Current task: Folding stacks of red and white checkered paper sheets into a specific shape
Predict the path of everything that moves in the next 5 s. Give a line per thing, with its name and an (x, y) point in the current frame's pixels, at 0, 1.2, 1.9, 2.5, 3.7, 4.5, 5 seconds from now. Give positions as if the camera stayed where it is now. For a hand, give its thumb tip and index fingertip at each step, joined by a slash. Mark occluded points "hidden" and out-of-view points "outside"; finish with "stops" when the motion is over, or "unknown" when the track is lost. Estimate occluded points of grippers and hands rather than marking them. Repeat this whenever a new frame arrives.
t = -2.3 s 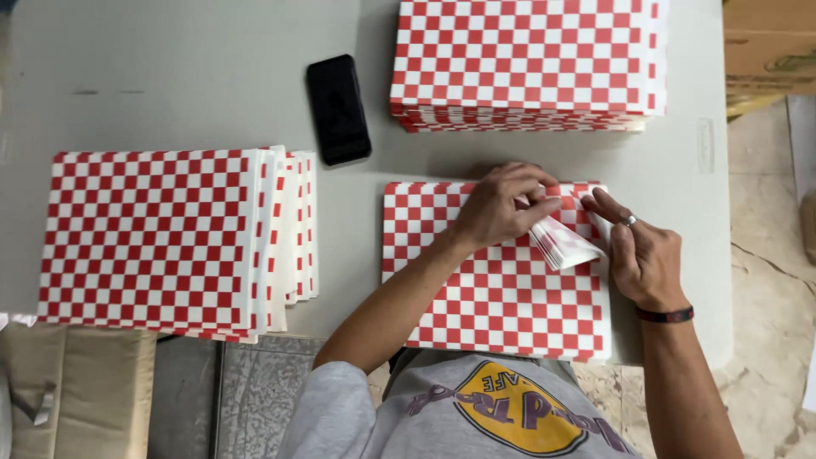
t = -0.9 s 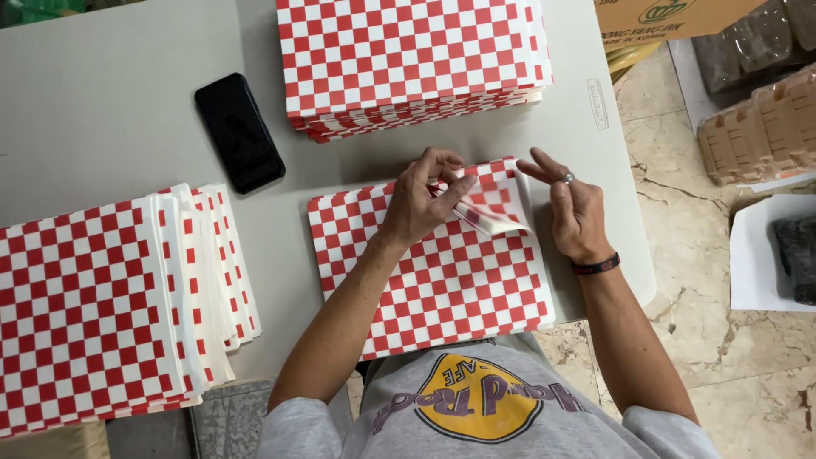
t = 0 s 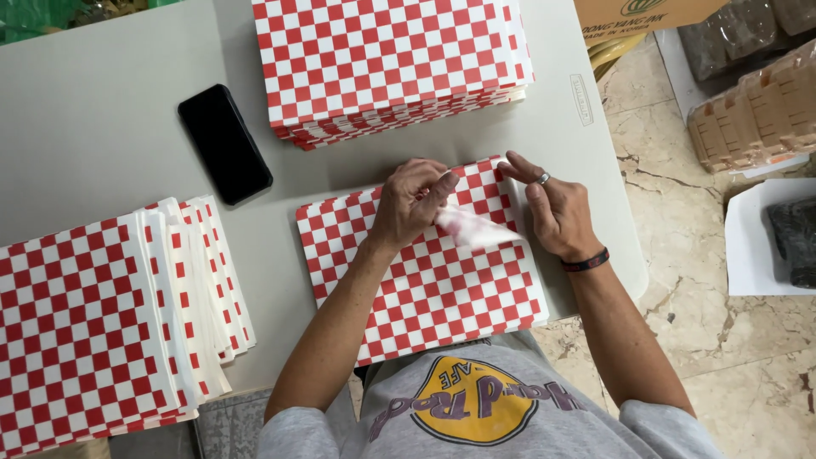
right hand: (536, 186)/(510, 152) (521, 199)/(493, 166) (522, 194)/(498, 160) (529, 192)/(507, 155) (534, 198)/(508, 157) (523, 200)/(491, 163) (529, 188)/(505, 154)

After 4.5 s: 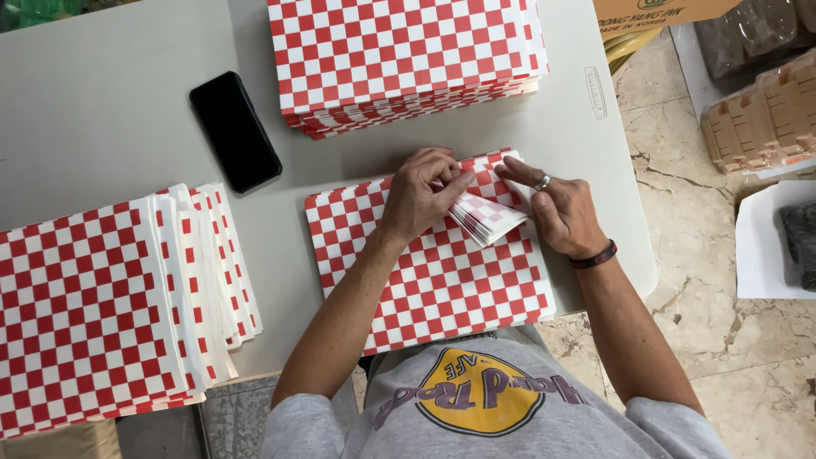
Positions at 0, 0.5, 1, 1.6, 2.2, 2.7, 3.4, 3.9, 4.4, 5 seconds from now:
left hand: (473, 178)/(449, 190) (473, 177)/(447, 192) (470, 177)/(445, 191) (471, 172)/(452, 194) (464, 166)/(452, 184) (473, 182)/(446, 197) (471, 167)/(454, 195) (475, 172)/(454, 194) (457, 162)/(453, 183) (458, 185)/(461, 174)
right hand: (535, 192)/(503, 154) (541, 180)/(517, 145) (551, 191)/(519, 150) (534, 178)/(515, 145) (549, 177)/(525, 147) (528, 189)/(505, 158) (547, 174)/(523, 142) (530, 188)/(505, 157) (568, 186)/(552, 146) (533, 331)/(525, 333)

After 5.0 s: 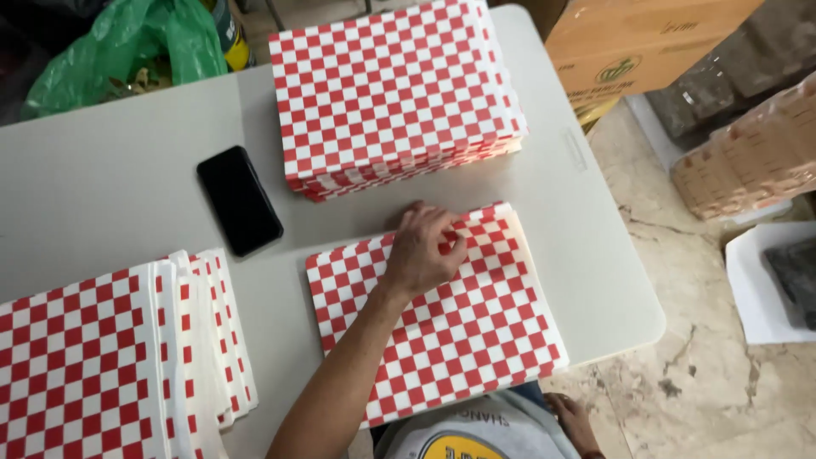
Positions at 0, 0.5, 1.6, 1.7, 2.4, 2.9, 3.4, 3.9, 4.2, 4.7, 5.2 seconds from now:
left hand: (461, 241)/(463, 231) (465, 244)/(464, 230) (461, 245)/(465, 257) (463, 232)/(462, 262) (470, 255)/(458, 262) (470, 239)/(457, 259) (474, 251)/(453, 259) stops
right hand: (548, 395)/(539, 397) (614, 351)/(595, 342) (561, 438)/(537, 411) (581, 455)/(551, 438) (533, 257)/(503, 225) (552, 244)/(521, 210) (535, 256)/(504, 221) (547, 240)/(521, 210) (537, 253)/(510, 219) (550, 240)/(525, 208) (538, 257)/(510, 221)

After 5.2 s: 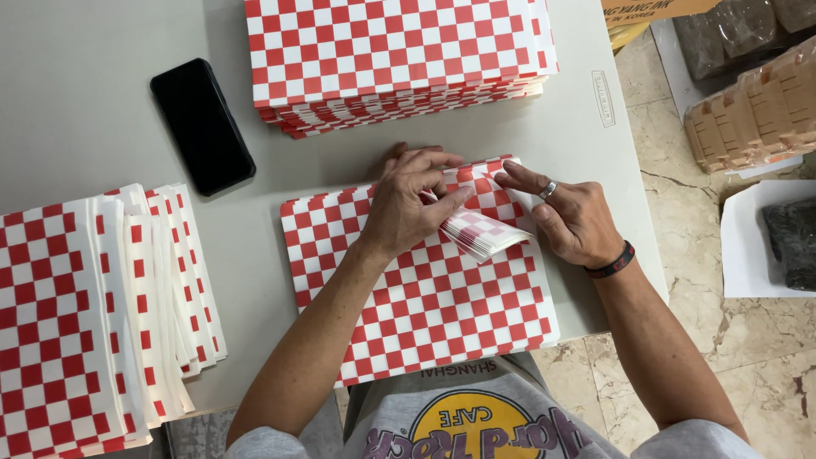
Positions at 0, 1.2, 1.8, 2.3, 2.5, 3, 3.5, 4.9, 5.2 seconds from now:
left hand: (469, 195)/(445, 207) (475, 189)/(452, 198) (472, 193)/(446, 207) (470, 176)/(445, 205) (468, 192)/(440, 208) (465, 195)/(441, 207) (464, 195)/(441, 208) (461, 194)/(470, 182) (461, 178)/(464, 176)
right hand: (536, 208)/(508, 164) (566, 193)/(538, 143) (537, 204)/(511, 158) (558, 192)/(529, 149) (546, 191)/(522, 152) (531, 211)/(506, 165) (542, 211)/(510, 163) (526, 188)/(520, 188) (535, 220)/(501, 209)

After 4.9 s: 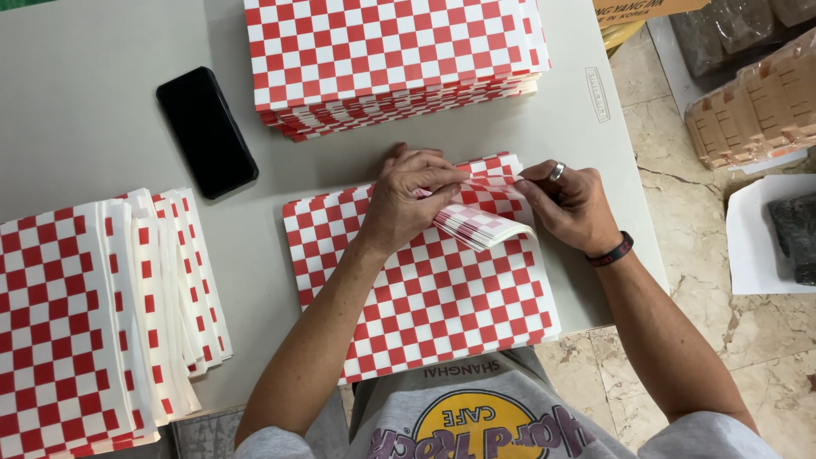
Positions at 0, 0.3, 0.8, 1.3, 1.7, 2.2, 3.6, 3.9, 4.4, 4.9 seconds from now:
left hand: (458, 191)/(466, 179) (457, 174)/(460, 173) (440, 161)/(449, 199) (464, 195)/(442, 203) (468, 198)/(458, 166) (467, 198)/(464, 167) (464, 202)/(466, 188) (462, 204)/(465, 199) (468, 204)/(462, 189) (462, 208)/(462, 205)
right hand: (522, 183)/(516, 183) (529, 212)/(497, 204) (559, 209)/(505, 167) (531, 186)/(500, 156) (531, 197)/(532, 135) (501, 186)/(504, 196) (501, 187)/(509, 200) (520, 190)/(521, 199) (506, 190)/(519, 204) (515, 186)/(519, 198)

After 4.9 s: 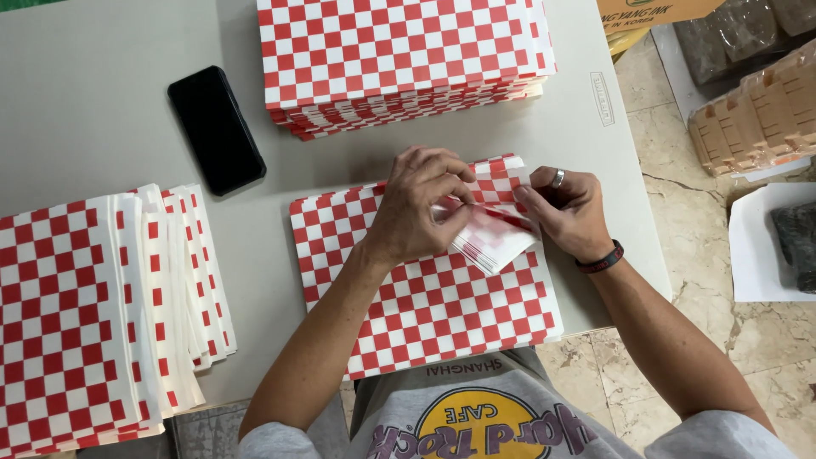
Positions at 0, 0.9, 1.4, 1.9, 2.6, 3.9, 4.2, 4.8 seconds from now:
left hand: (468, 208)/(467, 205) (460, 181)/(445, 215) (472, 202)/(458, 187) (474, 195)/(449, 210) (470, 183)/(452, 204) (473, 191)/(444, 208) stops
right hand: (520, 188)/(524, 199) (555, 185)/(515, 160) (564, 207)/(529, 157) (545, 190)/(520, 154) (560, 189)/(529, 147) (545, 189)/(521, 153) (549, 207)/(512, 159) (546, 189)/(521, 154)

